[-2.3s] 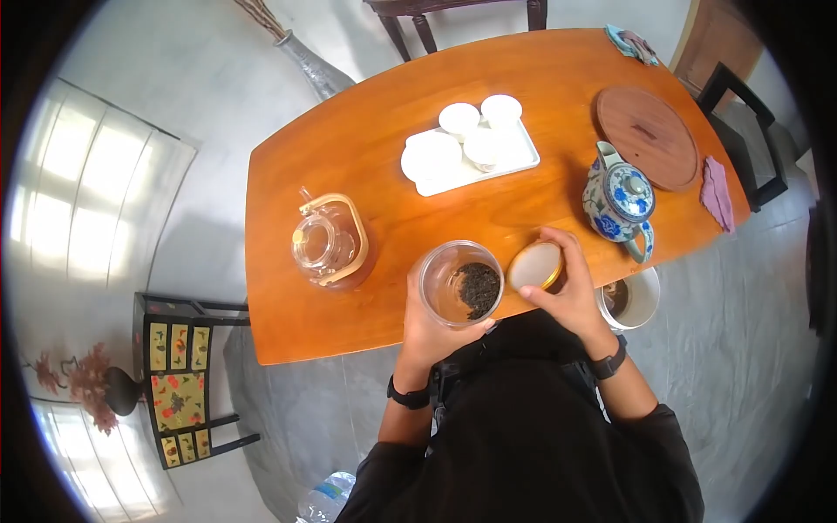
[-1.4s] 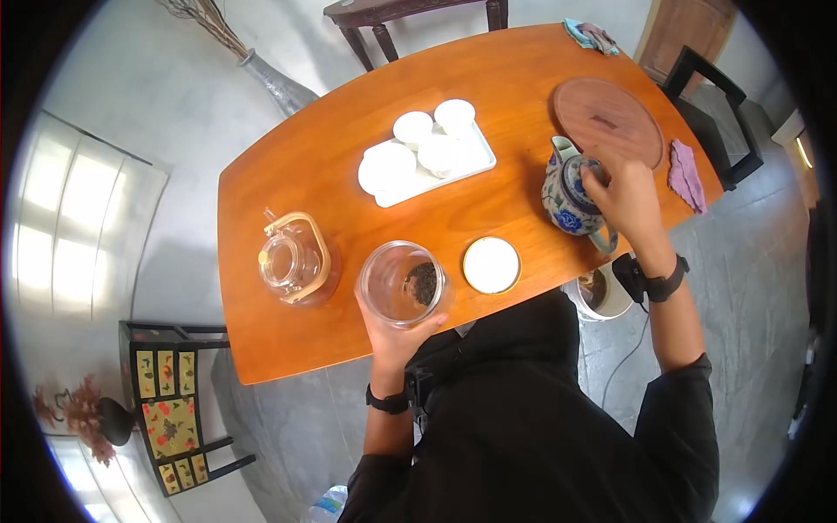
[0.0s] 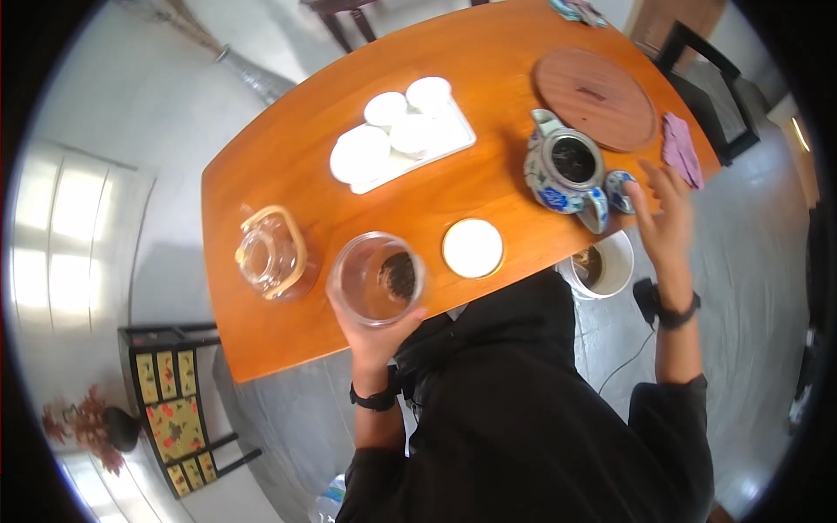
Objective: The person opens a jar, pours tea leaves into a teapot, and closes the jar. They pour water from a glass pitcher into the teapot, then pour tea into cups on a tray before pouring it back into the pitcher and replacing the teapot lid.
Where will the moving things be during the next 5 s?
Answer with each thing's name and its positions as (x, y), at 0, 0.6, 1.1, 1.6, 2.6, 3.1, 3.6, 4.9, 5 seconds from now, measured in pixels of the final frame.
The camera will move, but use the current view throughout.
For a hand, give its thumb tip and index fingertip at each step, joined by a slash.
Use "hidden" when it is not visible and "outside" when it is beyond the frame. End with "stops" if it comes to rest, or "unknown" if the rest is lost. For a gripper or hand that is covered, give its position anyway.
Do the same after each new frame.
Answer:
clear jar of tea leaves: (379, 278) (445, 277) (519, 219) (568, 264) (537, 189) (564, 182) (565, 179) (472, 241) (446, 255)
left hand: (433, 306)/(364, 250) (463, 299)/(433, 231) (522, 250)/(507, 166) (573, 294)/(578, 209) (540, 226)/(520, 152) (551, 209)/(545, 139) (553, 222)/(539, 134) (484, 275)/(449, 190) (461, 294)/(421, 204)
right hand: (635, 183)/(643, 165) (435, 300)/(429, 294) (510, 244)/(512, 240) (537, 273)/(521, 262) (591, 156)/(581, 151) (557, 205)/(541, 191) (550, 201)/(534, 200) (608, 151)/(592, 147) (595, 182)/(583, 183)

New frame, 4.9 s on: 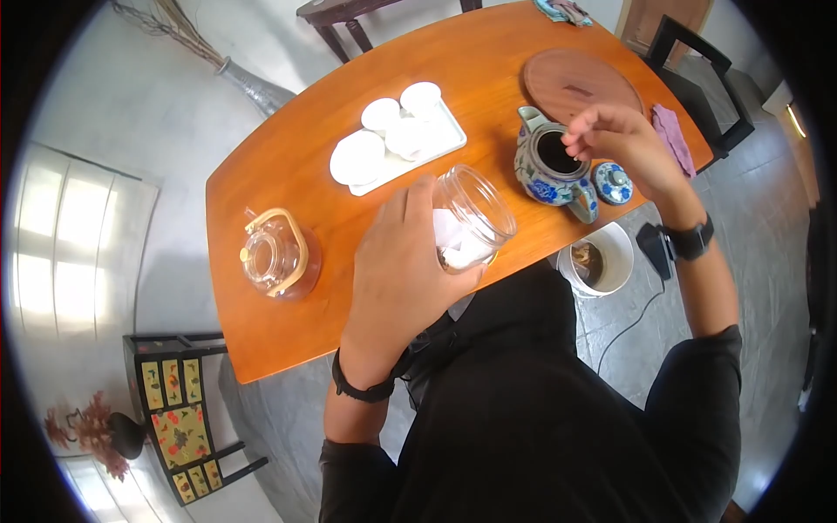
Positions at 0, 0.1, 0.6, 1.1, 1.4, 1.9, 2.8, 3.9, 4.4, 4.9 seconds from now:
clear jar of tea leaves: (458, 225) (435, 238) (341, 327) (375, 340) (367, 353) (290, 355) (228, 339) stops
gold jar lid with white underside: (471, 248) (471, 248) (430, 250) (254, 332) (248, 352) (235, 359) (199, 344) stops
blue floral teapot lid: (612, 183) (612, 183) (612, 183) (612, 183) (612, 183) (612, 183) (611, 181) (593, 192) stops
glass pitcher with bamboo handle: (279, 256) (279, 256) (279, 256) (279, 256) (279, 256) (279, 256) (279, 256) (269, 266) (273, 270) (272, 280)
left hand: (474, 262)/(436, 181) (453, 280)/(410, 195) (383, 350)/(309, 305) (432, 360)/(364, 284) (419, 361)/(345, 302) (319, 346)/(258, 325) (248, 345)/(214, 351) (306, 292)/(261, 253) (311, 281)/(259, 246) (328, 322)/(247, 257)
right hand: (590, 140)/(574, 137) (577, 169)/(566, 170) (462, 272)/(453, 212) (400, 367)/(393, 258) (380, 379)/(341, 310) (318, 386)/(291, 278) (609, 179)/(624, 164) (249, 255)/(248, 225) (234, 264)/(246, 261) (212, 263)/(224, 273)

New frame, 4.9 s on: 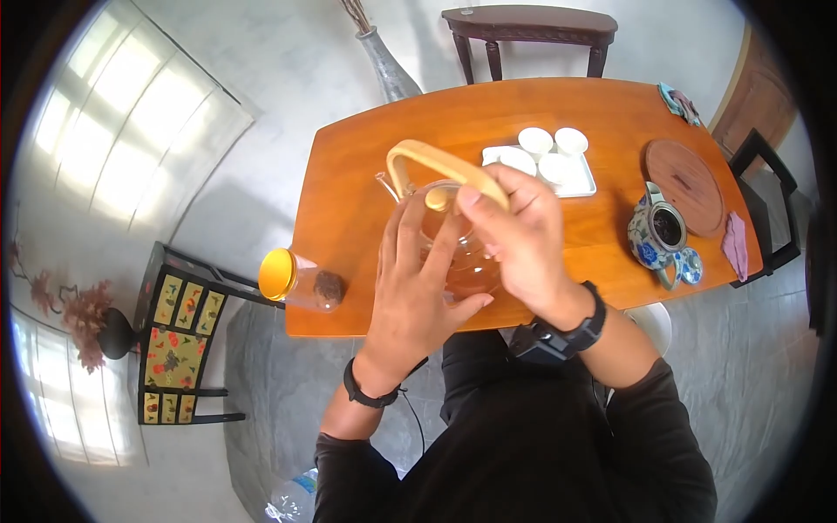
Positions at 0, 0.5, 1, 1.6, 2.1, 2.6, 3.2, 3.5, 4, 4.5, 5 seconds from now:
glass pitcher with bamboo handle: (451, 235) (626, 254) (715, 295) (721, 274) (717, 263) (716, 255) (721, 261) (724, 261) (723, 268) (718, 270) (514, 271)
left hand: (481, 295)/(463, 202) (608, 327)/(657, 238) (702, 349)/(746, 294) (715, 339)/(744, 265) (723, 331)/(737, 242) (729, 323)/(730, 233) (732, 329)/(732, 238) (733, 329)/(733, 238) (728, 335)/(735, 246) (703, 332)/(741, 266) (514, 324)/(523, 259)
right hand: (467, 186)/(455, 203) (699, 221)/(678, 221) (778, 281)/(765, 281) (765, 239)/(755, 253) (746, 212)/(741, 231) (735, 201)/(735, 220) (737, 201)/(738, 222) (740, 197)/(740, 219) (746, 203)/(741, 224) (775, 242)/(762, 246) (535, 250)/(526, 240)

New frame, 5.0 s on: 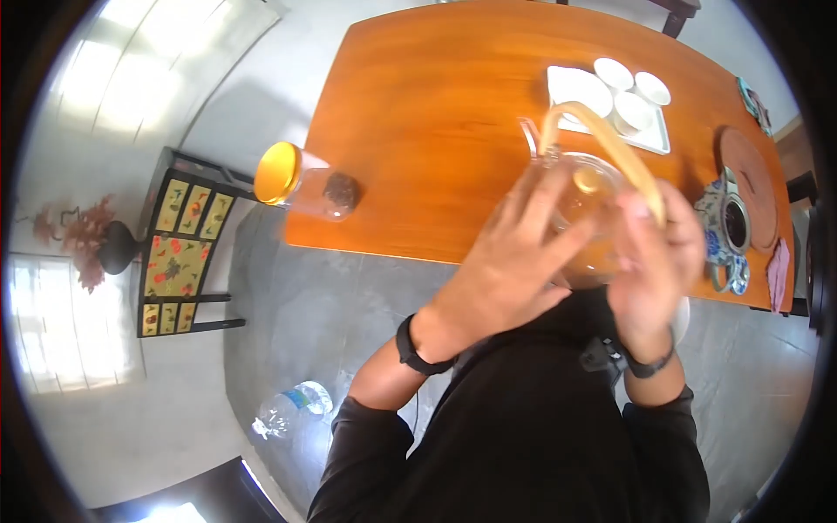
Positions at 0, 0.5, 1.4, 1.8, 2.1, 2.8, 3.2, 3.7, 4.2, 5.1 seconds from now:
blue floral teapot lid: (739, 275) (739, 275) (739, 275) (739, 275) (740, 268) (739, 219) stops
glass pitcher with bamboo handle: (582, 216) (453, 142) (450, 133) stops
white gaiwan lid: (581, 95) (581, 95) (581, 95) (581, 95) (581, 95) (581, 95) (581, 95) (574, 71) (591, 245) (569, 227)
left hand: (566, 282)/(604, 205) (461, 178)/(462, 138) (452, 194)/(450, 112) (581, 279)/(601, 215) (610, 288)/(631, 232) (600, 285)/(614, 227) (601, 297)/(616, 239) (568, 306)/(576, 242) (610, 270)/(616, 196) (586, 243)/(599, 194)
right hand: (639, 201)/(623, 183) (424, 124)/(432, 133) (637, 230)/(645, 220) (742, 309)/(750, 305) (746, 269)/(754, 262) (745, 219)/(749, 205) (693, 126)/(701, 115) (593, 65)/(602, 70) (604, 242)/(586, 226) (623, 249)/(598, 237)

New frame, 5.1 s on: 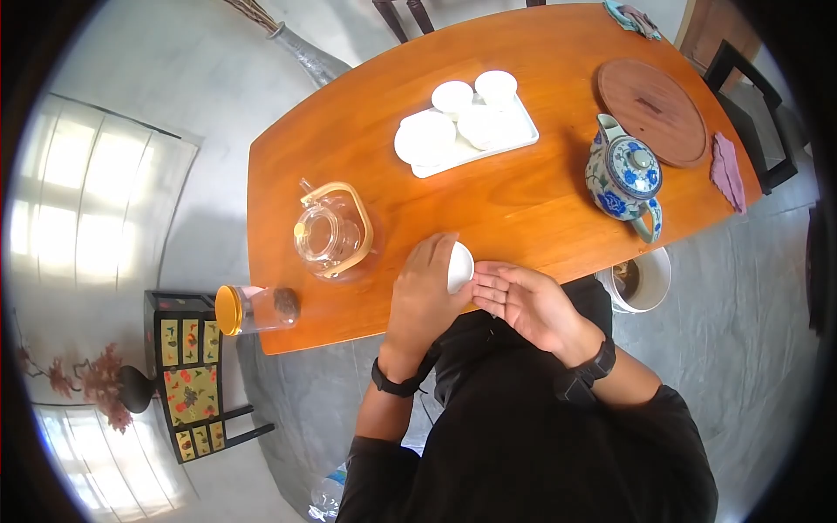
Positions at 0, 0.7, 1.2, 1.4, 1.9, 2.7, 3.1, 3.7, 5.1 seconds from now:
blue floral porcelain teapot: (621, 178) (621, 178) (625, 180) (605, 200) (480, 179) (455, 164) (444, 158) (437, 155) (427, 154)
blue floral teapot lid: (634, 166) (634, 166) (635, 171) (614, 191) (488, 164) (443, 136) (434, 133) (429, 131) (421, 129)
white gaiwan lid: (456, 267) (426, 255) stops
left hand: (469, 277)/(457, 232) (578, 279)/(590, 208) (648, 240)/(656, 177) (630, 259)/(633, 192) (523, 238)/(493, 153) (482, 206)/(440, 126) (481, 197)/(425, 123) (472, 189)/(415, 121) (463, 188)/(406, 120)
right hand: (504, 267)/(479, 267) (657, 258)/(660, 238) (660, 207)/(639, 225) (643, 223)/(638, 261) (548, 185)/(557, 235) (487, 142)/(510, 184) (474, 131)/(497, 168) (470, 119)/(492, 157) (465, 120)/(479, 154)

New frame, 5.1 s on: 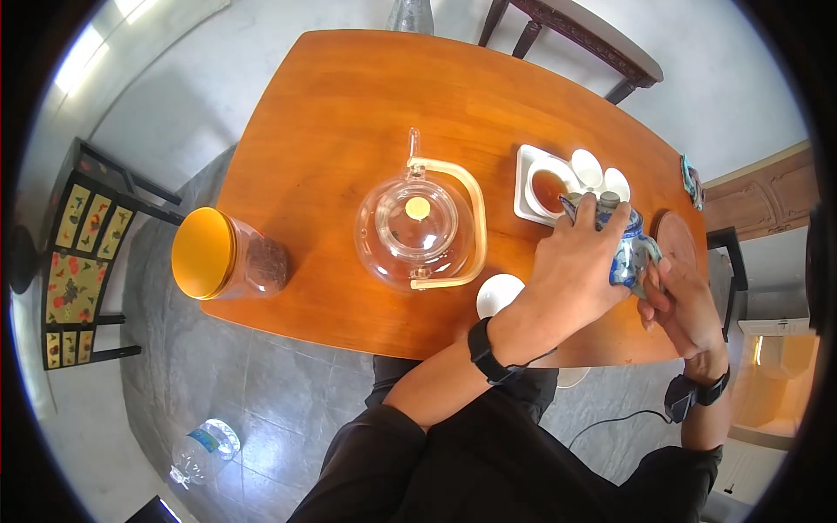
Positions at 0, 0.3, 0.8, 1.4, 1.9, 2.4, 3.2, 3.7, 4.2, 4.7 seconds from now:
blue floral porcelain teapot: (620, 245) (620, 244) (648, 308) (666, 320) (665, 319) (676, 324) stops
blue floral teapot lid: (609, 208) (620, 215) (663, 310) (676, 323) stops
white gaiwan lid: (501, 298) (501, 298) (501, 298) (501, 298) (501, 298) (514, 302) (564, 180) (561, 187) (560, 192) (654, 207)
white gaiwan cup: (551, 187) (551, 187) (551, 187) (551, 187) (551, 187) (551, 187) (551, 187) (553, 198) (550, 200) (641, 213)
left hand: (618, 287)/(622, 201) (614, 288)/(641, 221) (640, 354)/(682, 322) (654, 349)/(687, 334) (652, 352)/(688, 336) (526, 327)/(538, 275) (574, 240)/(541, 155) (571, 220)/(569, 159) (566, 219)/(566, 170) (666, 247)/(658, 175)
right hand: (668, 253)/(657, 281) (668, 275)/(652, 303) (667, 364)/(646, 379) (665, 361)/(650, 369) (657, 356)/(644, 354) (578, 378)/(580, 376) (580, 182)/(582, 166) (594, 183)/(596, 167) (617, 239)/(625, 223) (634, 236)/(658, 184)

